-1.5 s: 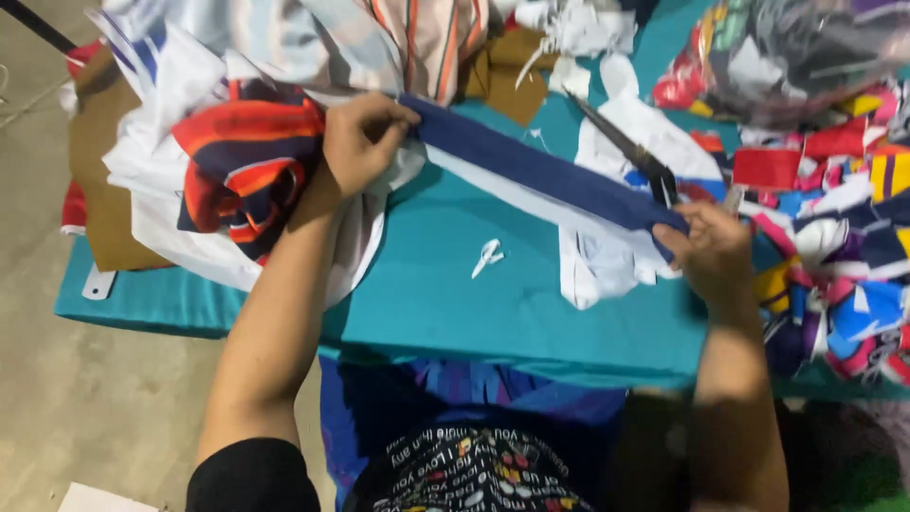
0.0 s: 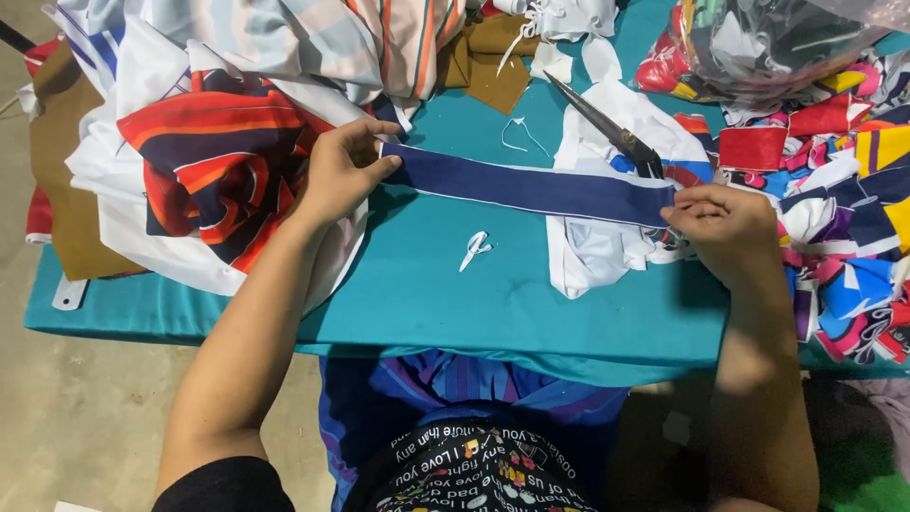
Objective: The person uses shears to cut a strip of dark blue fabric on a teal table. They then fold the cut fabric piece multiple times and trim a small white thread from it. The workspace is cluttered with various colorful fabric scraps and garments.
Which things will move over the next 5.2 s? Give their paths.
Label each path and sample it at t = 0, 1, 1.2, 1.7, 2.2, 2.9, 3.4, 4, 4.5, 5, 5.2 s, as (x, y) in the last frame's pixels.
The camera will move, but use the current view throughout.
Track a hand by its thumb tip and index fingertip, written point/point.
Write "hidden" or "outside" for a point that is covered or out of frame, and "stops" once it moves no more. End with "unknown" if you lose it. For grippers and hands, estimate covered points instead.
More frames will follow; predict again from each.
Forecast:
dark blue fabric strip: (526, 189) (482, 201) (439, 197) (438, 200) (498, 194) (484, 174) (482, 166) (479, 158) (478, 150) stops
left hand: (400, 159)/(402, 132) (423, 182)/(427, 164) (423, 178)/(426, 164) (421, 189)/(425, 166) (473, 172)/(488, 164) (444, 163)/(451, 152) (428, 136)/(433, 128) (418, 126)/(424, 120) stops
right hand: (665, 212)/(675, 201) (530, 176)/(535, 166) (460, 186)/(461, 178) (457, 183)/(447, 172) (474, 208)/(485, 199) (511, 175)/(510, 166) (521, 181)/(518, 163) (521, 177)/(523, 171) (523, 174)/(520, 169) (527, 164)/(526, 161) (527, 165)/(524, 159)

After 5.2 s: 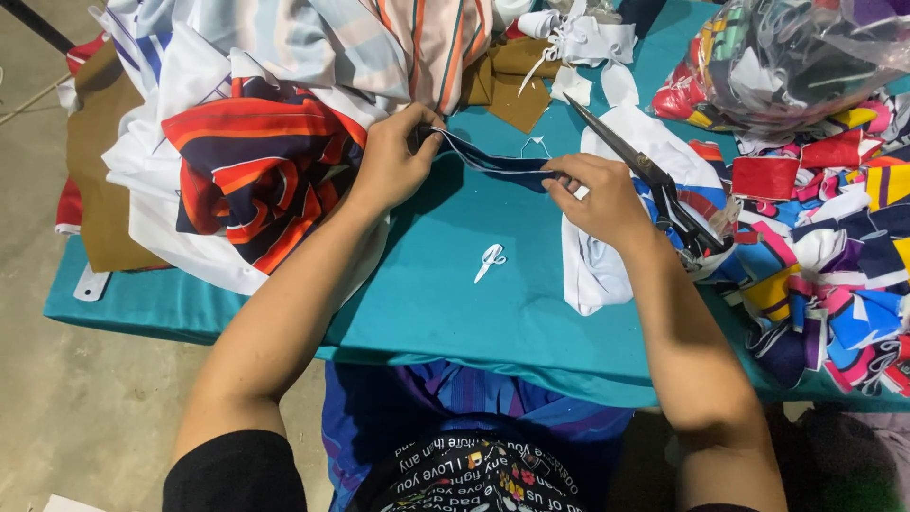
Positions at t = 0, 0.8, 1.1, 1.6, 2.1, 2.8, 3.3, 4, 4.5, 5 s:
left hand: (438, 132)/(445, 127) (434, 129)/(440, 122) (435, 129)/(441, 122) (443, 148)/(452, 139) (438, 151)/(461, 126) (444, 152)/(454, 140) (438, 141)/(445, 125) (438, 146)/(445, 125) (442, 154)/(446, 126) (439, 155)/(443, 133)
right hand: (546, 180)/(543, 173) (552, 167)/(546, 163) (554, 171)/(550, 170) (571, 161)/(571, 157) (567, 160)/(553, 156) (557, 170)/(549, 163) (571, 159)/(560, 150) (552, 179)/(552, 146) (546, 208)/(539, 167) (550, 198)/(543, 184)

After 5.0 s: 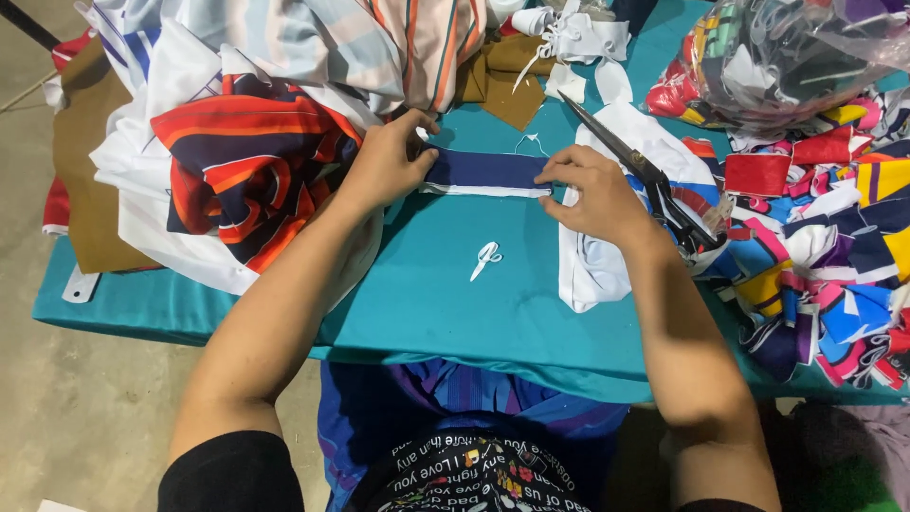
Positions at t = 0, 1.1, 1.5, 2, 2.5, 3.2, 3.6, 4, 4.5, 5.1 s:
dark blue fabric strip: (486, 172) (487, 172) (483, 175) (514, 178) (512, 174) (511, 173) (462, 181) (482, 178) (478, 175) (488, 180)
left hand: (434, 153)/(437, 131) (430, 182)/(434, 172) (421, 181)/(432, 166) (467, 195)/(467, 191) (468, 199)/(469, 174) (457, 178)/(452, 177) (444, 155)/(448, 147) (458, 175)/(462, 156) (472, 179)/(469, 129) (473, 175)/(478, 170)
right hand: (545, 196)/(538, 182) (546, 167)/(553, 164) (544, 170)/(548, 166) (587, 163)/(581, 158) (582, 160)/(578, 154) (573, 152)/(573, 147) (484, 170)/(482, 166) (523, 172)/(525, 149) (499, 169)/(497, 165) (488, 192)/(487, 147)

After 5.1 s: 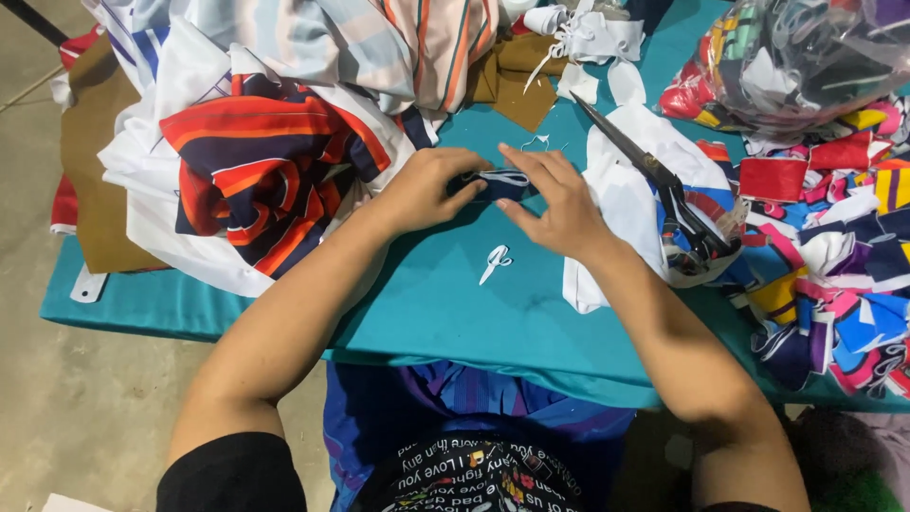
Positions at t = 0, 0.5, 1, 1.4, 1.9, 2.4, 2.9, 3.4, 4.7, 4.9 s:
dark blue fabric strip: (500, 183) (497, 184) (493, 182) (489, 194) (495, 207) (500, 198) (500, 200) (497, 202) (499, 192) (498, 194)
left hand: (485, 179)/(490, 173) (485, 182)/(493, 169) (479, 181)/(484, 165) (493, 197)/(500, 187) (492, 193)/(500, 188) (491, 183)/(488, 182) (486, 182)/(500, 169) (479, 169)/(491, 177) (483, 180)/(496, 170) (488, 177)/(490, 172)
right hand: (500, 195)/(500, 150) (502, 192)/(504, 145) (520, 179)/(517, 175) (497, 204)/(500, 181) (493, 201)/(487, 196) (498, 187)/(495, 180) (512, 183)/(499, 164) (517, 185)/(499, 173) stops

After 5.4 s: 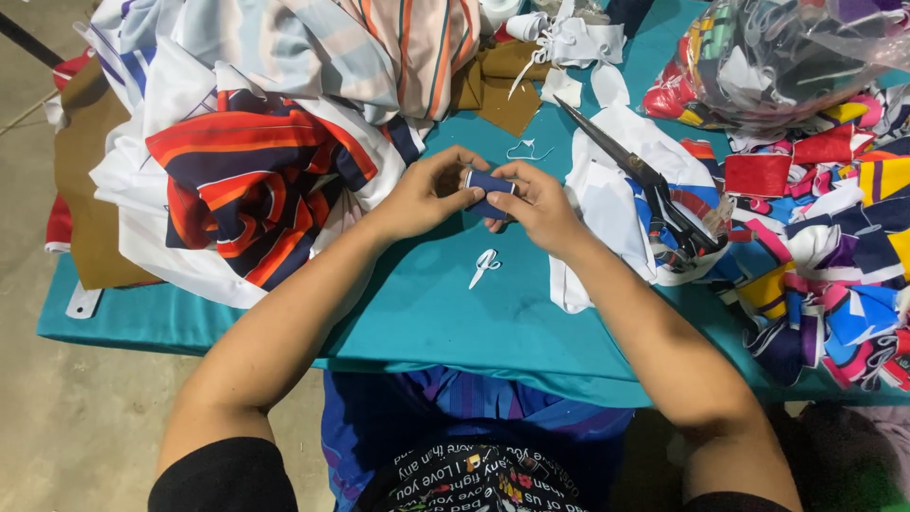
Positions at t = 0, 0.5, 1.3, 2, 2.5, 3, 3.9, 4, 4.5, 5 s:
dark blue fabric strip: (491, 186) (487, 187) (487, 184) (497, 184) (529, 176) (523, 167) hidden hidden hidden hidden
left hand: (480, 193)/(490, 171) (472, 194)/(484, 177) (480, 199)/(483, 181) (491, 194)/(501, 154) (529, 197)/(550, 145) (527, 192)/(537, 123) (512, 186)/(521, 169) (513, 186)/(522, 170) (512, 184)/(522, 167) (485, 148)/(487, 135)
right hand: (490, 196)/(491, 180) (490, 196)/(486, 180) (488, 197)/(489, 182) (493, 200)/(499, 185) (521, 172)/(520, 164) (516, 171)/(516, 163) (712, 241)/(695, 237) (658, 243)/(668, 206) (618, 245)/(606, 232) (549, 129)/(540, 112)

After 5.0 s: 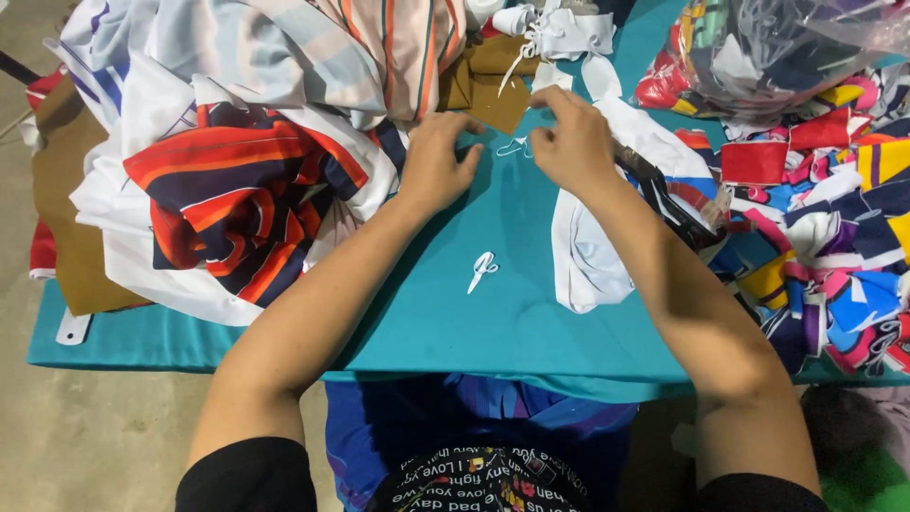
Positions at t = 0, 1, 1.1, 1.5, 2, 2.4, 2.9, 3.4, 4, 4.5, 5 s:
small looped white fabric scrap: (483, 269) (483, 269) (483, 269) (483, 269) (483, 269) (488, 242) (514, 141) (506, 137) (486, 145) stops
thin white fabric strip: (513, 65) (514, 74) (521, 64) (539, 51) (505, 266) (508, 270) (513, 186) (511, 152) (485, 147) stops
left hand: (478, 146)/(480, 132) (466, 146)/(469, 136) (466, 146)/(469, 137) (469, 146)/(471, 130) (471, 147)/(474, 133) (477, 153)/(483, 137) (482, 162)/(494, 149) (501, 167)/(518, 133) (481, 135)/(496, 117) (486, 124)/(506, 131) (484, 127)/(503, 134)
right hand: (543, 124)/(533, 106) (527, 51)/(525, 54) (538, 38)/(530, 42) (549, 41)/(549, 42) (494, 240)/(482, 235) (488, 231)/(480, 227) (511, 147)/(507, 132) (520, 129)/(511, 112) (485, 156)/(485, 141) (494, 145)/(483, 144) (496, 142)/(483, 143)

